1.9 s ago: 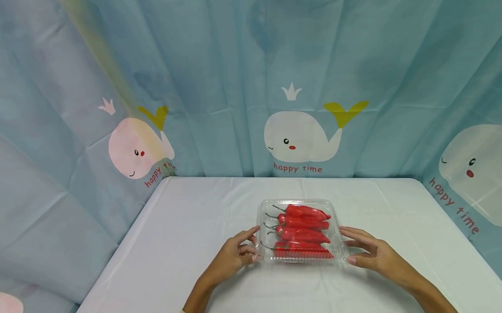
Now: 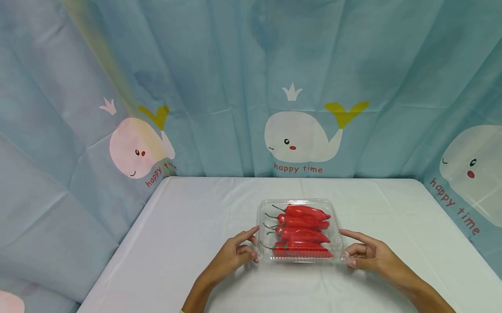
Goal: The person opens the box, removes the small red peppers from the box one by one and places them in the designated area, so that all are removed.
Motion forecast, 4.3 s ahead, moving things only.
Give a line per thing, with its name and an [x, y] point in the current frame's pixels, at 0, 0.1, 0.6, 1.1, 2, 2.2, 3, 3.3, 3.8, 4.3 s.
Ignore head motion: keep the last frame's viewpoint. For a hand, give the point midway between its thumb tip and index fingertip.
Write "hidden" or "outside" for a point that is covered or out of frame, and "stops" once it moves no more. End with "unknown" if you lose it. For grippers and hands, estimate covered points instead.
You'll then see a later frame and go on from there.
left hand: [253, 242] [253, 242] [253, 242] [253, 242] [253, 242] [254, 241] [252, 232] [253, 229] stops
right hand: [341, 247] [340, 247] [339, 248] [339, 247] [341, 246] [340, 246] [341, 244] [341, 242] [343, 230] [338, 213]

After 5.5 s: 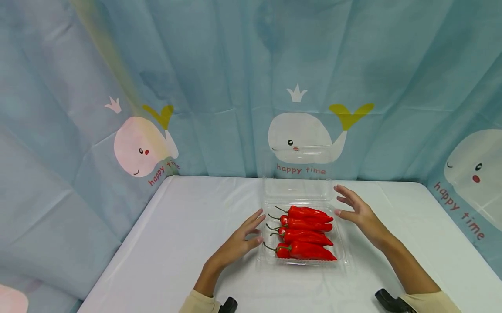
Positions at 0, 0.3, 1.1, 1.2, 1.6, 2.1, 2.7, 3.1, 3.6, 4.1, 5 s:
right hand: [332, 199] [331, 200] [330, 204] [330, 204] [333, 205] [337, 204] [332, 207] [326, 213] [318, 225] [313, 234] [305, 246]

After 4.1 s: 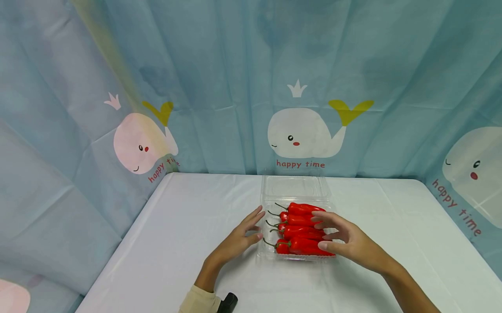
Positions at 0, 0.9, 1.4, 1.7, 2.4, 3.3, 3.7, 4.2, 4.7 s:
small red pepper: [309, 246] [309, 246] [309, 246] [309, 247] [310, 248] [310, 248] [310, 244] [309, 237] [320, 224]
right hand: [313, 230] [305, 243] [304, 245] [303, 247] [304, 250] [308, 251] [308, 247] [311, 240] [319, 221]

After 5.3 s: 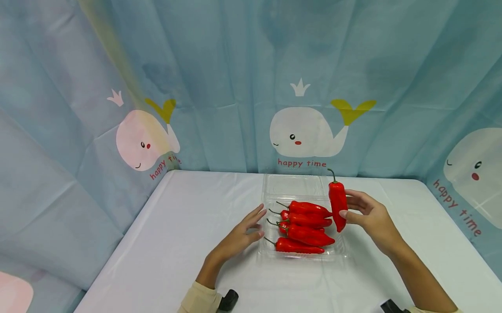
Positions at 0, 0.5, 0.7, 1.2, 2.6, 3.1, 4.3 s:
small red pepper: [338, 203] [348, 201] [351, 200] [352, 201] [348, 207] stops
right hand: [338, 202] [349, 198] [352, 198] [353, 199] [352, 207] [356, 206] [346, 203]

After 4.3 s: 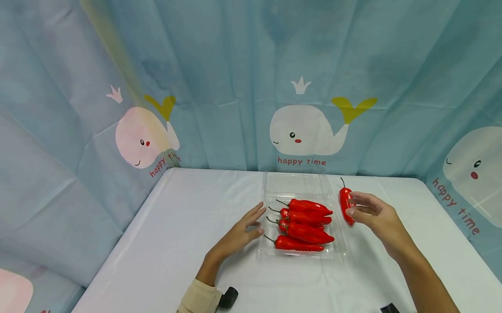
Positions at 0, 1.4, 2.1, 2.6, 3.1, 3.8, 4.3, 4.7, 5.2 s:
small red pepper: [307, 233] [307, 233] [306, 234] [305, 235] [306, 236] [308, 226] [315, 219] [325, 210] [339, 203]
right hand: [345, 202] [311, 224] [306, 229] [305, 235] [305, 237] [308, 227] [316, 220] [326, 213] [343, 204]

